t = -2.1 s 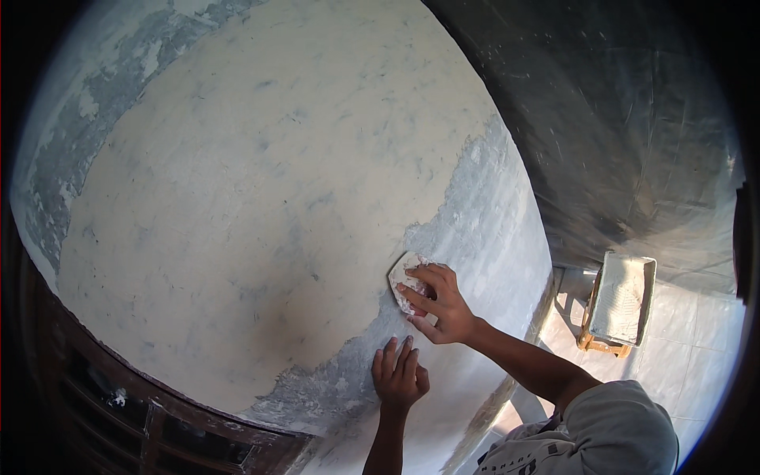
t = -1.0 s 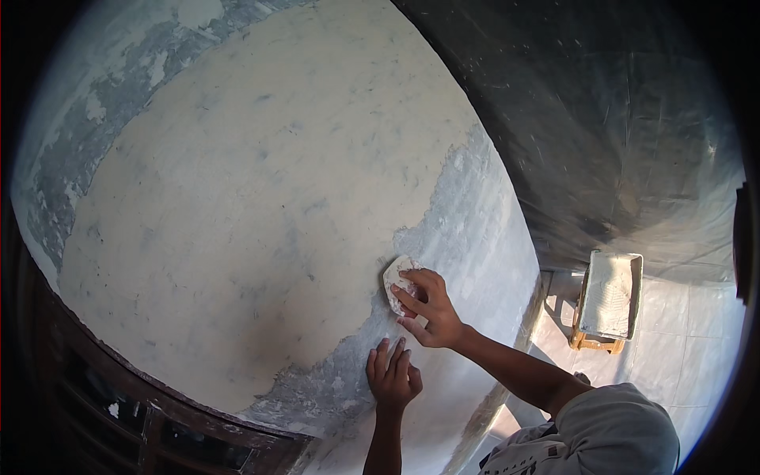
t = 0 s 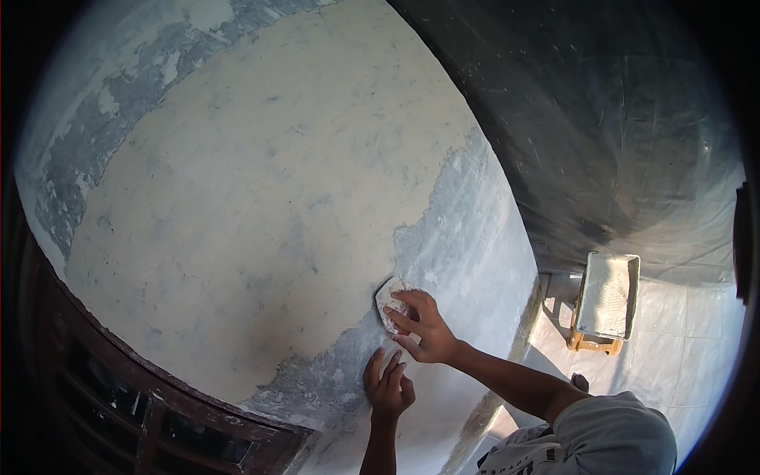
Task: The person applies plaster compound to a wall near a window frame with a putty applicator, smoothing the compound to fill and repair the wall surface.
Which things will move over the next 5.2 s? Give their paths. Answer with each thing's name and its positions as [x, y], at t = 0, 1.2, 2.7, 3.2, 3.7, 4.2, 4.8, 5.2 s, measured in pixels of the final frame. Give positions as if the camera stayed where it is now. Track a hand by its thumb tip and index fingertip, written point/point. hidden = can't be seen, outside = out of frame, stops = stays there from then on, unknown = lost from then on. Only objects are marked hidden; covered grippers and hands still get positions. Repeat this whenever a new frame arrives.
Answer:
plaster-covered putty applicator: [393, 305] [445, 328] [601, 313] [601, 327] [607, 322] [603, 301] [610, 330] [539, 287]
left hand: [401, 375]/[402, 366] [441, 381]/[444, 373] [575, 343]/[575, 330] [583, 336]/[582, 322] [577, 344]/[576, 332] [576, 347]/[575, 337] [572, 339]/[569, 328] [521, 333]/[517, 320]
right hand: [394, 336]/[383, 311] [452, 358]/[444, 332] [593, 322]/[594, 310] [596, 341]/[597, 328] [602, 333]/[605, 325] [598, 309]/[598, 306] [605, 328]/[605, 334] [554, 276]/[537, 283]

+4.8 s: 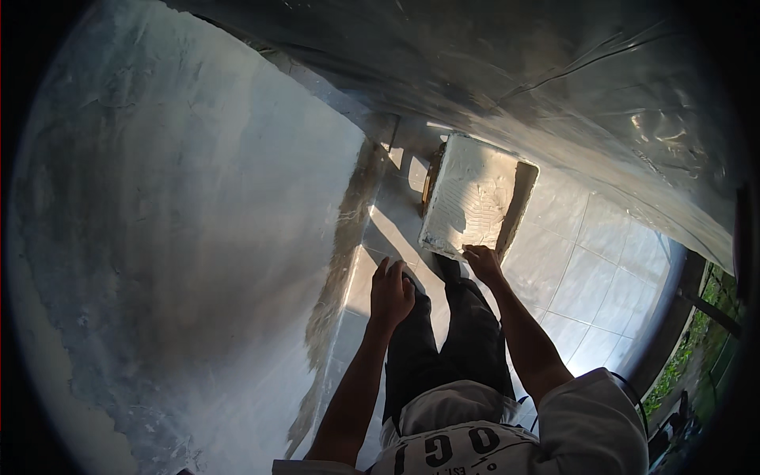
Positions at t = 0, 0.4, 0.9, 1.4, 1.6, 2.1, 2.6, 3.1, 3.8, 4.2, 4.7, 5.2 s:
plaster-covered putty applicator: [473, 253] [324, 266] [132, 382] [106, 375] [116, 364] [118, 364] [106, 353] [128, 367] [131, 374] [128, 379] [109, 368] [129, 378]
left hand: [407, 281]/[403, 262] [309, 322]/[298, 307] [185, 399]/[174, 392] [192, 395]/[183, 386] [193, 395]/[185, 386] [192, 395]/[184, 388] [191, 396]/[184, 388] [189, 395]/[183, 386] [187, 392]/[181, 385] [186, 391]/[180, 385] [193, 401]/[189, 394] [194, 398]/[188, 391]
right hand: [465, 251]/[466, 253] [348, 258]/[323, 249] [150, 397]/[117, 358] [139, 381]/[105, 391] [145, 369]/[109, 373] [148, 372]/[111, 373] [139, 363]/[101, 364] [156, 381]/[122, 375] [151, 376]/[115, 377] [154, 389]/[121, 385] [142, 382]/[109, 378] [149, 381]/[118, 383]

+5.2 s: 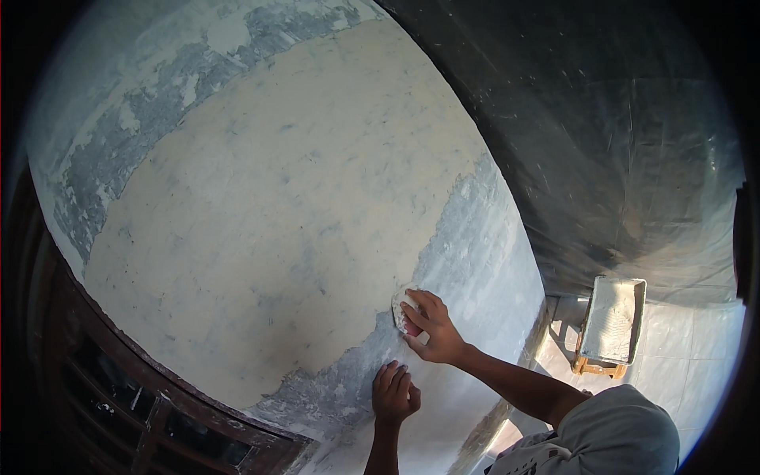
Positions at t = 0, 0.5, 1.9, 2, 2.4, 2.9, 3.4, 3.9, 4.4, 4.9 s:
plaster-covered putty applicator: [407, 311] [418, 307] [596, 341] [606, 343] [609, 327] [601, 325] [601, 338] [606, 334] [604, 343] [600, 331]
left hand: [409, 383]/[408, 376] [408, 384]/[407, 378] [559, 359]/[560, 350] [572, 360]/[572, 352] [597, 358]/[596, 350] [586, 358]/[584, 352] [586, 358]/[584, 352] [583, 368]/[581, 363] [584, 371]/[582, 367] [584, 374]/[582, 370]
right hand: [409, 331]/[403, 302] [418, 327]/[413, 298] [593, 335]/[589, 334] [604, 337]/[602, 337] [606, 328]/[608, 326] [595, 335]/[598, 323] [592, 347]/[597, 338] [595, 342]/[596, 341] [594, 348]/[597, 346] [597, 335]/[595, 331]

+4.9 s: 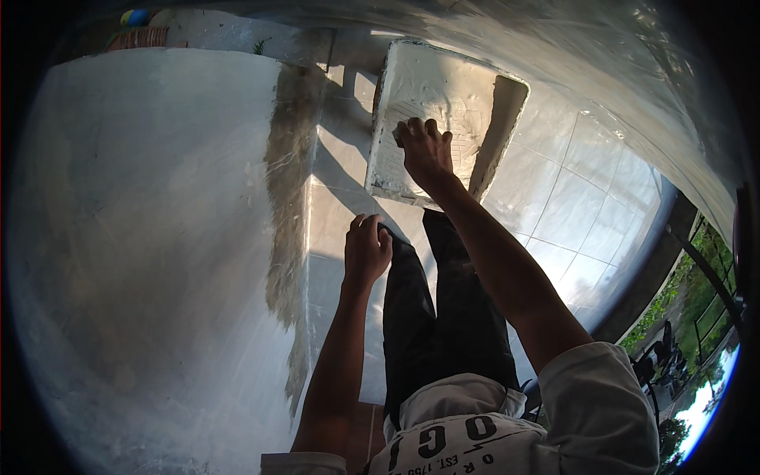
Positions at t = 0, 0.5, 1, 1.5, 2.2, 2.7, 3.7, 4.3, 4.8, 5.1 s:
plaster-covered putty applicator: [411, 134] [419, 124] [430, 145] [428, 181] [399, 198] [214, 343] outside outside outside outside
left hand: [383, 231]/[379, 218] [379, 230]/[375, 219] [387, 228]/[384, 213] [398, 220]/[395, 205] [356, 260]/[348, 244] [246, 379]/[228, 376] [212, 468]/[203, 470] [215, 459]/[209, 456] [218, 468]/[215, 467] [217, 465]/[215, 465]
right hand: [405, 144]/[401, 133] [412, 139]/[403, 122] [427, 157]/[418, 134] [425, 185]/[418, 167] [399, 191]/[400, 172] [200, 337]/[190, 322] outside outside [174, 465]/outside [174, 467]/outside

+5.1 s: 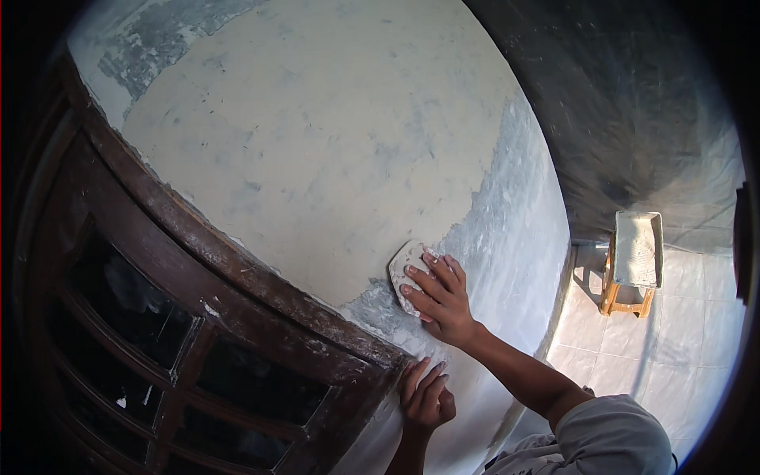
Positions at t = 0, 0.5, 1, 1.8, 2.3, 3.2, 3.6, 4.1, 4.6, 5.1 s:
plaster-covered putty applicator: [411, 275] [422, 298] [417, 288] [397, 287] [405, 316] [411, 254] [424, 266] [392, 313] [388, 328] [399, 271]
left hand: [437, 387]/[442, 379] [436, 388]/[439, 381] [437, 387]/[441, 381] [434, 389]/[437, 383] [435, 392]/[437, 385] [418, 405]/[413, 399] [415, 408]/[411, 398] [402, 415]/[399, 401] [404, 415]/[400, 401] [409, 413]/[403, 399]
right hand: [417, 311]/[405, 294] [420, 321]/[409, 304] [417, 320]/[406, 301] [402, 325]/[392, 304] [409, 346]/[395, 329] [413, 305]/[405, 269] [420, 304]/[417, 270] [392, 347]/[380, 319] [394, 353]/[379, 329] [396, 316]/[383, 284]

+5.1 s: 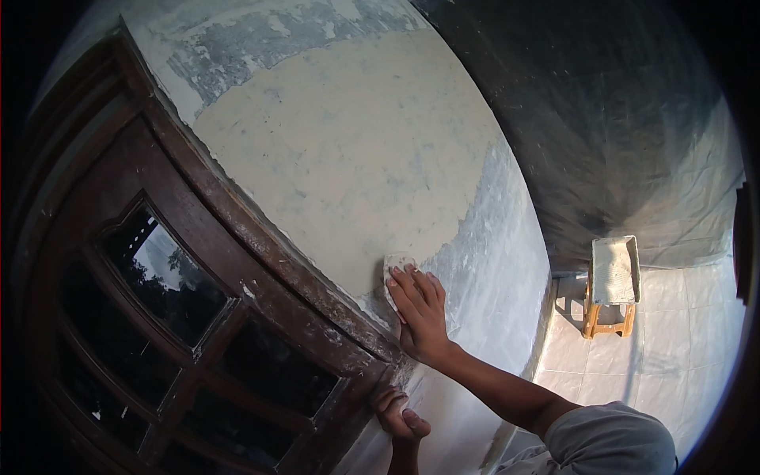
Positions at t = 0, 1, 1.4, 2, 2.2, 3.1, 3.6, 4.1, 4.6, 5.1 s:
plaster-covered putty applicator: [399, 278] [399, 322] [400, 320] [412, 306] [416, 286] [463, 318] [560, 284] [612, 270] [630, 271] [639, 288]
left hand: [408, 409]/[401, 397] [404, 412]/[388, 401] [404, 411]/[388, 400] [406, 410]/[392, 399] [406, 409]/[392, 398] [458, 369]/[455, 359] [556, 298]/[549, 294] [606, 280]/[598, 274] [605, 293]/[597, 285] [622, 292]/[617, 283]
right hand: [395, 318]/[386, 287] [399, 352]/[389, 325] [406, 348]/[392, 325] [417, 335]/[409, 309] [415, 320]/[409, 291] [474, 343]/[457, 327] [567, 306]/[560, 284] [608, 286]/[609, 263] [625, 279]/[628, 266] [641, 295]/[634, 286]

